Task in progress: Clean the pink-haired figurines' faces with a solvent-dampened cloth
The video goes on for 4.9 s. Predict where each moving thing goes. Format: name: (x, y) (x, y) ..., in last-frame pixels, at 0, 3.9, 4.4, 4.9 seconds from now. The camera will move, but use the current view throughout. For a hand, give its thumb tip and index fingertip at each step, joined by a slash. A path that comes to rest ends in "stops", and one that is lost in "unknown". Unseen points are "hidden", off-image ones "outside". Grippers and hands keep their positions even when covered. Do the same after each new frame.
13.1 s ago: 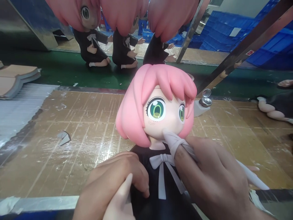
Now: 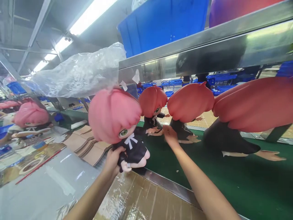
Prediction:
pink-haired figurine in black dress: (124, 134) (137, 149) stops

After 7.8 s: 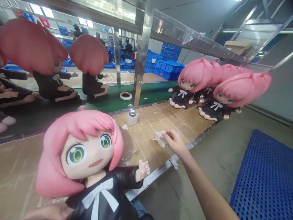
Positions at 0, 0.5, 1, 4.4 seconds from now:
white wiping cloth: (161, 139) (132, 161) (123, 159) (132, 118)
right hand: (161, 131)/(161, 134) (150, 123)/(153, 128) (149, 132)/(143, 145) (137, 120)/(134, 117)

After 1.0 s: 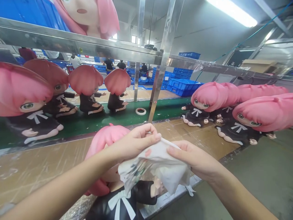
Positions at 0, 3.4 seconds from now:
white wiping cloth: (155, 164) (149, 132)
right hand: (168, 149)/(162, 159) (153, 134)/(150, 132)

